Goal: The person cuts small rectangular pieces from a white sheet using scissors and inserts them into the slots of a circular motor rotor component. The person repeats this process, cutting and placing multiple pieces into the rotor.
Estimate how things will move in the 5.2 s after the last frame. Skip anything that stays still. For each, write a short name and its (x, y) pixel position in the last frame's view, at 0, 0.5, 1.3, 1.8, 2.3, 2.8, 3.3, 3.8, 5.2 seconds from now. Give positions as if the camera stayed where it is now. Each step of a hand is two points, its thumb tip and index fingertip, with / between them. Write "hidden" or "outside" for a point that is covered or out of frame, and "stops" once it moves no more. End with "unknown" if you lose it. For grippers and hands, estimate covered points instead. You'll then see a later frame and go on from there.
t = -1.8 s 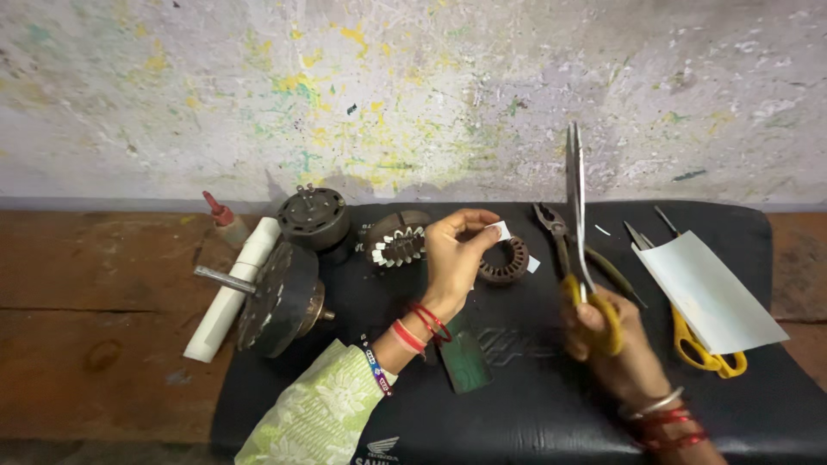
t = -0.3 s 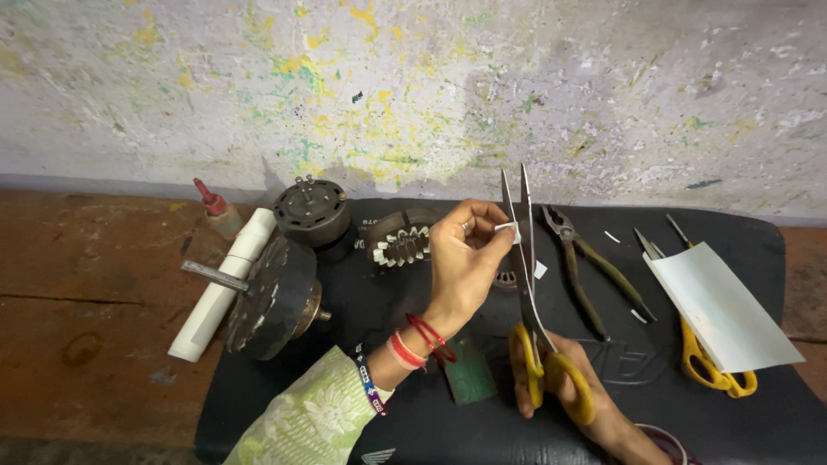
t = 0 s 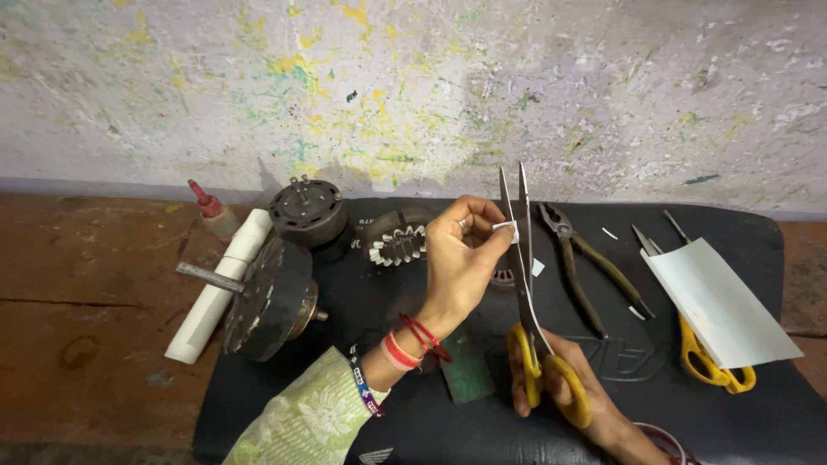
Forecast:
large yellow-handled scissors: (526, 302) (529, 307) (532, 309) (532, 309) (609, 287) (602, 286) (592, 285) (537, 295) (527, 301)
left hand: (510, 227)/(503, 221) (517, 233)/(500, 226) (519, 236)/(502, 230) (520, 237)/(501, 230) (513, 233)/(523, 217) (495, 229)/(513, 213) (502, 227)/(500, 214) (507, 224)/(505, 214) (517, 233)/(513, 231)
right hand: (568, 390)/(515, 360) (567, 399)/(514, 366) (556, 401)/(528, 377) (554, 403)/(526, 378) (598, 359)/(562, 337) (592, 357)/(561, 333) (588, 373)/(551, 337) (551, 384)/(519, 342) (555, 397)/(513, 368)

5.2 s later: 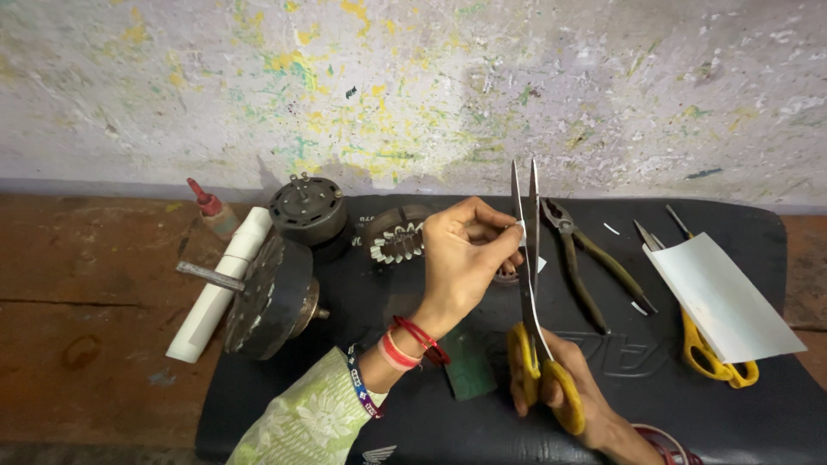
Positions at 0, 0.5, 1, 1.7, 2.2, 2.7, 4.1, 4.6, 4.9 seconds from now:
large yellow-handled scissors: (530, 300) (530, 301) (596, 253) (646, 277) stops
left hand: (518, 230)/(514, 228) (520, 230)/(516, 230) (517, 237)/(523, 234) (504, 234)/(504, 219) (502, 238)/(500, 220) (504, 235)/(506, 231) (503, 246)/(508, 235) stops
right hand: (558, 396)/(515, 367) (550, 393)/(518, 366) (579, 317)/(590, 289) (535, 263)/(541, 216) (508, 263)/(511, 229) (512, 257)/(517, 227) (521, 254)/(523, 239) stops

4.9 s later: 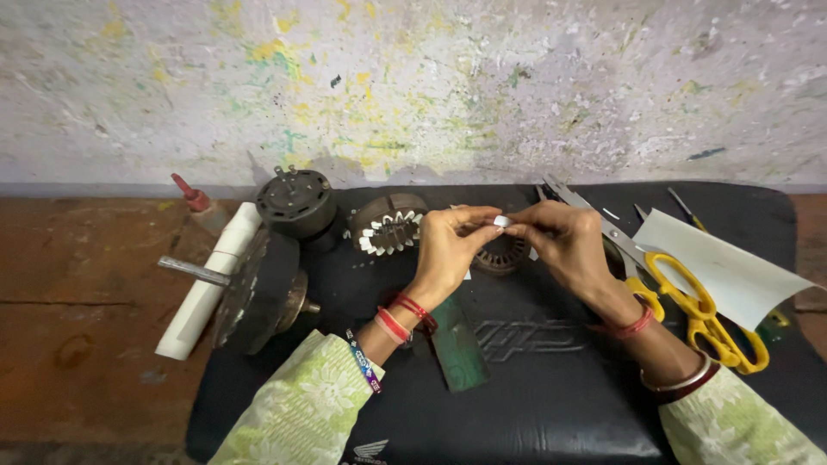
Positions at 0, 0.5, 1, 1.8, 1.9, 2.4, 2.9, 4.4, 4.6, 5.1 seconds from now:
brown slotted motor core ring: (499, 252) (499, 252) (499, 252) (499, 252) (499, 252) (505, 240) (498, 233) (492, 219) stops
small white paper piece: (501, 221) (503, 224) (507, 219) (526, 206) (532, 206) (522, 222) (513, 228) (509, 233) stops
left hand: (498, 229)/(498, 212) (493, 224)/(496, 219) (494, 220)/(498, 214) (496, 228)/(494, 197) (506, 240)/(492, 190) (516, 271)/(482, 187) (497, 267)/(495, 187) (495, 252)/(478, 171) (497, 252)/(486, 181) (491, 242)/(488, 184)
right hand: (513, 230)/(514, 218) (508, 234)/(508, 213) (507, 237)/(505, 210) (537, 211)/(534, 200) (542, 209)/(540, 199) (534, 226)/(529, 216) (527, 233)/(521, 225) (517, 243)/(523, 229) stops

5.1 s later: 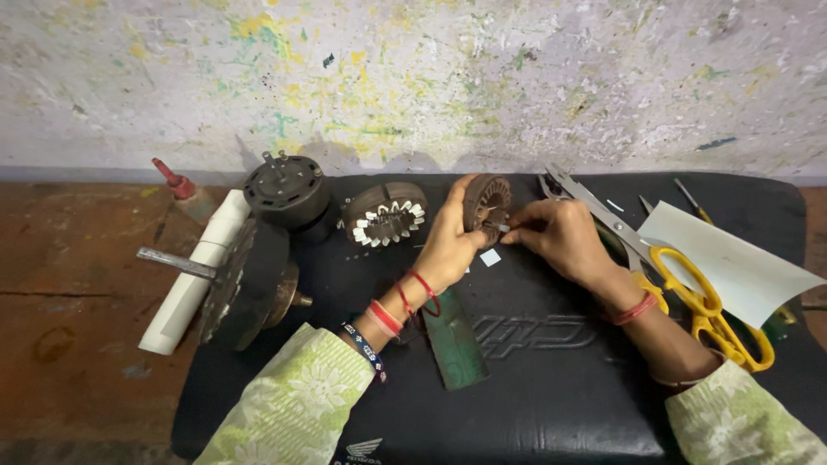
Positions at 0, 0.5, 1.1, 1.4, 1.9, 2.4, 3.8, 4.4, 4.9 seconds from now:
left hand: (487, 234)/(484, 174) (488, 234)/(497, 179) (488, 236)/(499, 181) (488, 236)/(499, 181) (490, 235)/(496, 182) (490, 232)/(491, 187) (483, 232)/(486, 192) (480, 221)/(474, 182) (489, 207)/(472, 174)
right hand: (511, 237)/(515, 222) (508, 239)/(521, 224) (506, 238)/(527, 222) (507, 239)/(526, 223) (515, 236)/(530, 222) (519, 229)/(529, 217) (527, 216)/(531, 189) (532, 216)/(545, 193) (544, 257)/(535, 231)

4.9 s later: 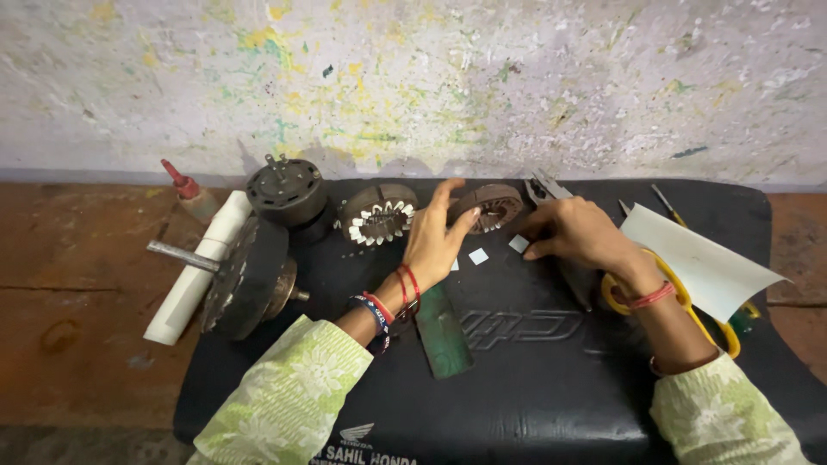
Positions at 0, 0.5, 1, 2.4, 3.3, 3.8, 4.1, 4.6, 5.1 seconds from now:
small white paper piece: (519, 244) (517, 247) (512, 243) (491, 225) (494, 225) (492, 226) (505, 228) (507, 225) (488, 232)
left hand: (478, 208)/(463, 178) (478, 211)/(455, 172) (492, 224)/(489, 189) (489, 238)/(487, 216) (483, 225)/(484, 220) (482, 222)/(483, 218) (476, 219)/(473, 197) (469, 222)/(464, 195) (476, 225)/(468, 214)
right hand: (530, 255)/(522, 232) (524, 258)/(522, 233) (518, 246)/(517, 232) (506, 232)/(503, 221) (497, 245)/(495, 218) (498, 238)/(495, 218) (517, 235)/(511, 223) (519, 232)/(514, 223) (497, 239)/(500, 230)

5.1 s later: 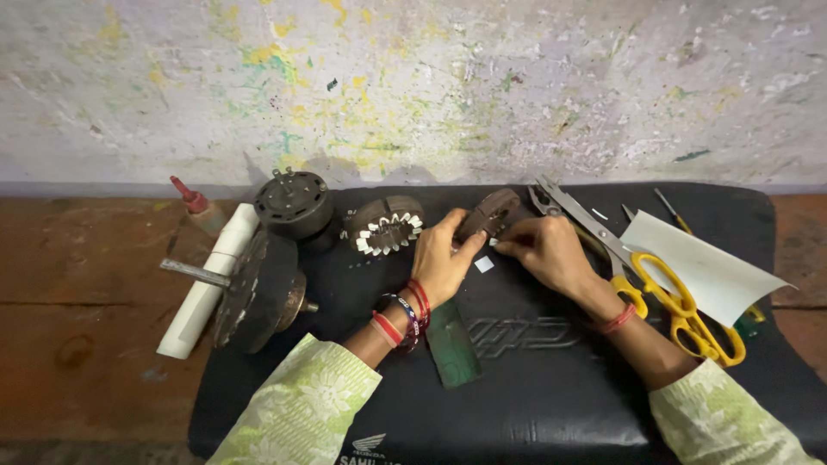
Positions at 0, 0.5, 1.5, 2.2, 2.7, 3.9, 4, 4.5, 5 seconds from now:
left hand: (482, 235)/(473, 224) (483, 235)/(470, 230) (482, 234)/(466, 215) (484, 237)/(467, 217) (484, 235)/(468, 212) (484, 239)/(472, 216) (485, 239)/(473, 216) (480, 224)/(465, 201) (485, 228)/(472, 199)
right hand: (502, 248)/(505, 239) (499, 244)/(504, 237) (496, 252)/(507, 239) (500, 251)/(505, 241) (500, 251)/(510, 237) (497, 244)/(516, 234) (498, 246)/(517, 235) (523, 217)/(519, 197) (526, 212)/(518, 198)

